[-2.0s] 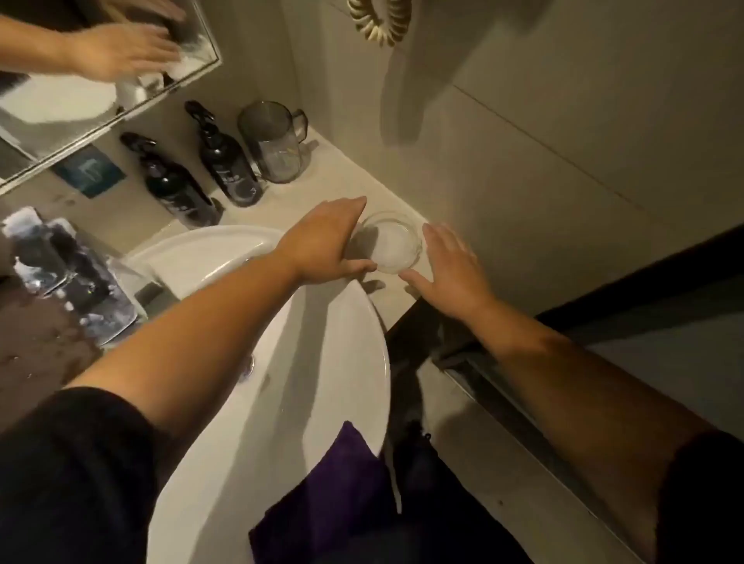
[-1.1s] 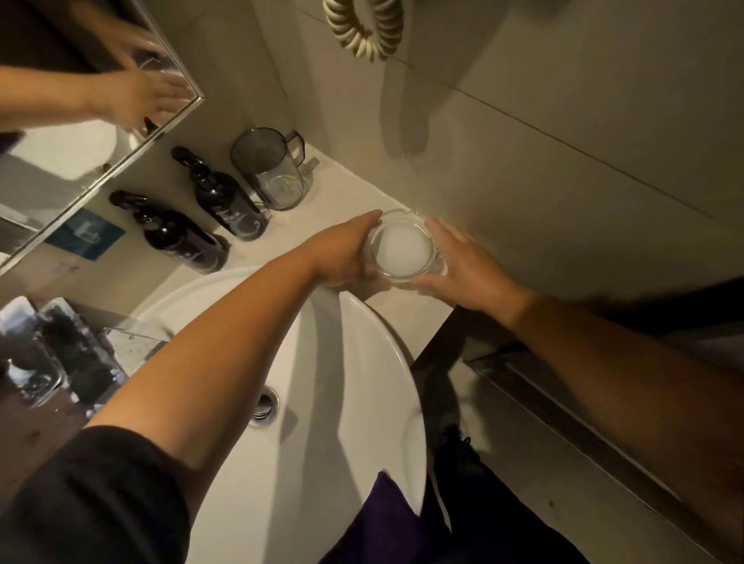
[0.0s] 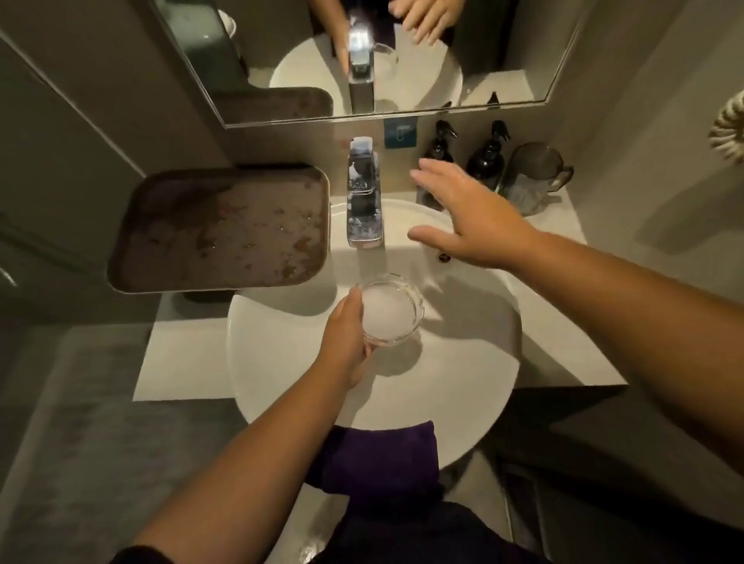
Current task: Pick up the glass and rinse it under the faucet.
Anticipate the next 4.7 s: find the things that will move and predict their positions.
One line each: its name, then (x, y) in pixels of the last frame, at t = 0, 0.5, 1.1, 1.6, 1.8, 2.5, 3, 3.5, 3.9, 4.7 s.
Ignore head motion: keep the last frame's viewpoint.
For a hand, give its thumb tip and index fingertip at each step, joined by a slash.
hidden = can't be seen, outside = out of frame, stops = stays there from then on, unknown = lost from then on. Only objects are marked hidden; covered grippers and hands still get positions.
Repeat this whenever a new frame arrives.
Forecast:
small clear glass dish: (388, 310) (373, 295) (374, 285) (375, 285) (370, 286) (377, 304) (374, 310) (376, 316) (374, 311) (374, 297)
left hand: (361, 286)/(376, 289) (339, 274)/(356, 274) (339, 267)/(359, 267) (340, 267)/(361, 266) (337, 271)/(355, 270) (352, 276)/(352, 297) (355, 283)/(353, 306) (363, 293)/(357, 310) (356, 295)/(367, 304) (353, 277)/(348, 284)
right hand: (409, 231)/(412, 168) (369, 178)/(348, 162) (366, 170)/(343, 156) (369, 173)/(335, 147) (386, 197)/(393, 170) (394, 278)/(384, 289) (389, 291)/(372, 291) (386, 296)/(373, 302) (385, 296)/(369, 294) (378, 269)/(369, 276)

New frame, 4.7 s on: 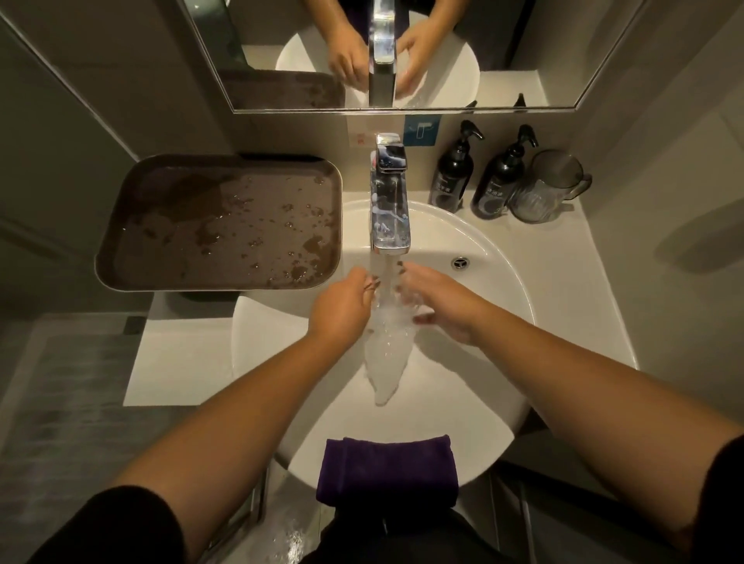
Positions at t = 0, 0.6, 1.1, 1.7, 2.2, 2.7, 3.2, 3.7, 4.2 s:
small clear glass dish: (392, 305) (388, 297) (389, 299) (378, 289) (381, 293) (384, 293) (383, 291) (389, 301) (385, 300)
left hand: (370, 282)/(363, 288) (392, 324)/(387, 271) (358, 256)/(378, 280) (347, 284)/(354, 294) (352, 289)/(362, 291) (356, 283)/(365, 285) (358, 276)/(368, 281) (365, 277)/(369, 288) (365, 262)/(378, 282)
right hand: (398, 276)/(388, 282) (399, 285)/(384, 269) (385, 279)/(378, 266) (397, 275)/(384, 277) (402, 277)/(399, 284) (406, 272)/(397, 281) (399, 265)/(389, 274) (389, 262)/(384, 283) (377, 289)/(369, 276)

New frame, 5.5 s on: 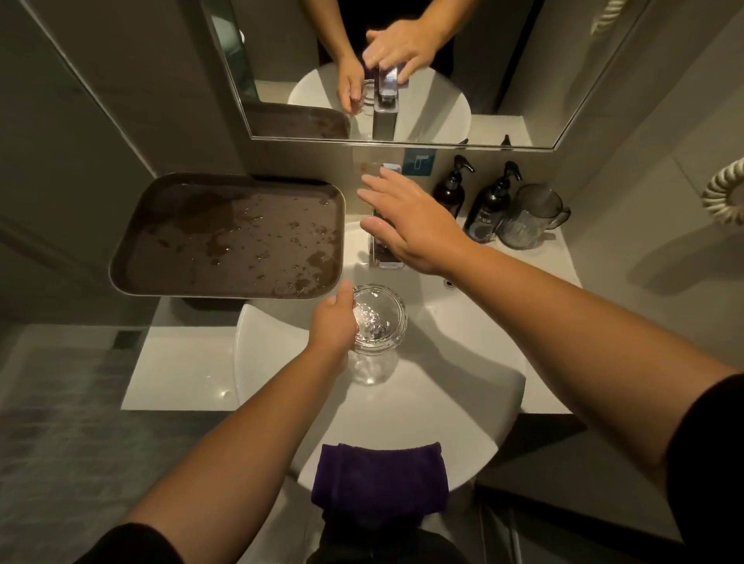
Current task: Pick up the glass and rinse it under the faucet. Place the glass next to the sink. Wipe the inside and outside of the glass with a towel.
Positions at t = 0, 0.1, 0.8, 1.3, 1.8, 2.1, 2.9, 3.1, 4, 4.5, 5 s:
small clear glass dish: (375, 317) (377, 316) (400, 330) (389, 316) (320, 334) (242, 341) (172, 362) (180, 361) (170, 367) stops
left hand: (346, 281)/(363, 301) (347, 280)/(363, 299) (412, 319)/(382, 325) (399, 356)/(385, 346) (277, 337)/(280, 336) (192, 339)/(193, 347) (123, 358)/(132, 368) (133, 358)/(139, 363) (119, 360)/(117, 364) (283, 445)/(284, 406) (356, 529)/(360, 492)
right hand: (365, 219)/(362, 190) (365, 217)/(361, 187) (413, 288)/(405, 336) (418, 315)/(403, 324) (347, 317)/(342, 325) (267, 324)/(267, 335) (184, 349)/(190, 334) (195, 350)/(200, 332) (180, 362)/(209, 342) (341, 432)/(353, 410) (371, 535)/(361, 492)

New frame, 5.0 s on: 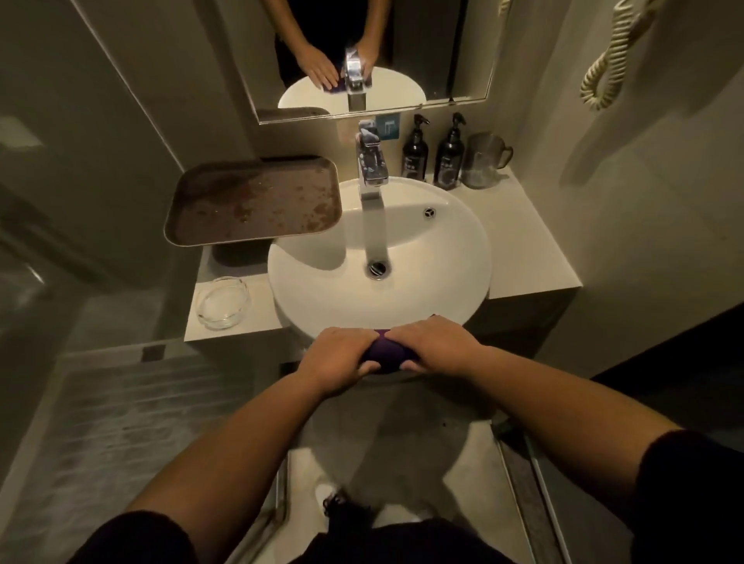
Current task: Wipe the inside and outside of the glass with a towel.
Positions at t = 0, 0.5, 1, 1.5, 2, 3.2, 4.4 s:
small clear glass dish: (222, 302) (222, 302) (227, 306) (231, 309) stops
purple towel: (388, 351) (368, 342) (269, 273) (222, 304) (230, 308) stops
left hand: (383, 365)/(381, 346) (343, 340)/(343, 334) (220, 277)/(225, 274) (193, 302)/(189, 313) (196, 311)/(191, 312) (200, 305)/(196, 308) (194, 310)/(193, 317)
right hand: (394, 366)/(382, 344) (372, 335)/(367, 336) (264, 261)/(257, 260) (234, 296)/(212, 295) (217, 304)/(223, 307) stops

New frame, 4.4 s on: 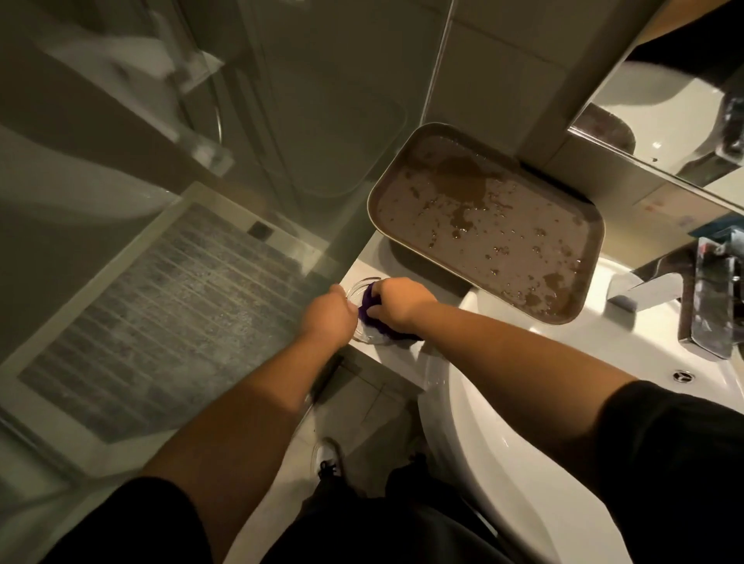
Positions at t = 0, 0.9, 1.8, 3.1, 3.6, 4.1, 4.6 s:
small clear glass dish: (374, 310) (382, 301) (377, 299) (378, 297) (382, 296) (379, 293) (373, 288)
purple towel: (372, 309) (374, 296) (371, 294) (373, 292) (373, 289) stops
left hand: (343, 296)/(335, 298) (356, 279)/(348, 278) (347, 293)/(339, 292) (352, 295)/(341, 291) (349, 284)/(346, 276) (351, 279)/(343, 275) (350, 296)/(337, 290)
right hand: (373, 309)/(377, 310) (380, 300)/(378, 292) (378, 296)/(381, 294) (378, 291)/(382, 288) (377, 290)/(379, 286) (373, 289)/(377, 287) (377, 284)/(378, 282)

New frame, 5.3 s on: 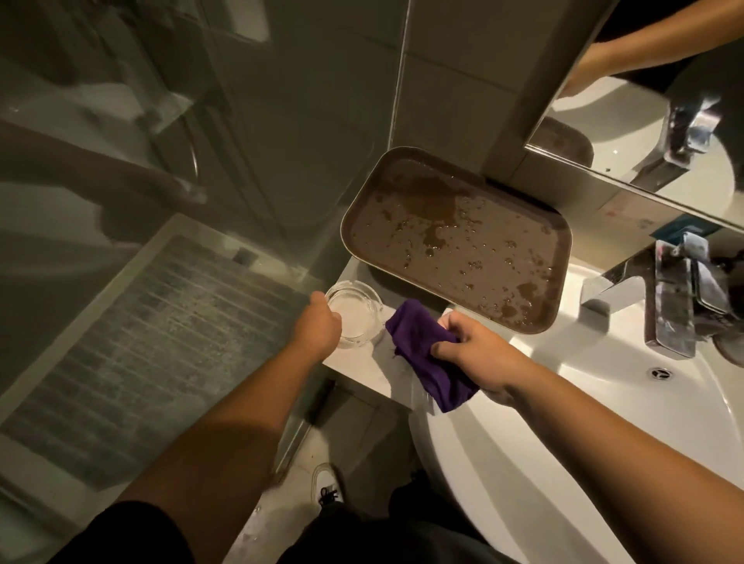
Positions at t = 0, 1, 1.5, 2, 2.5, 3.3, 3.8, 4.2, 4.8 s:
small clear glass dish: (352, 313) (443, 268) (497, 280) (507, 236) (537, 256) (551, 239) (529, 237) (563, 236) (547, 227)
purple towel: (428, 352) (487, 244) (533, 229) (569, 233) (569, 192) (587, 176) (580, 220) (597, 170) (604, 194)
left hand: (328, 312)/(324, 304) (412, 225)/(419, 240) (476, 256)/(476, 273) (466, 221)/(485, 237) (521, 210)/(514, 240) (542, 184)/(530, 229) (490, 218)/(510, 238) (550, 185)/(540, 224) (525, 212)/(530, 228)
right hand: (429, 351)/(430, 340) (502, 233)/(474, 214) (534, 242)/(523, 203) (575, 234)/(570, 198) (576, 200)/(557, 169) (593, 185)/(570, 158) (589, 226)/(574, 194) (603, 182)/(578, 150) (604, 203)/(589, 171)

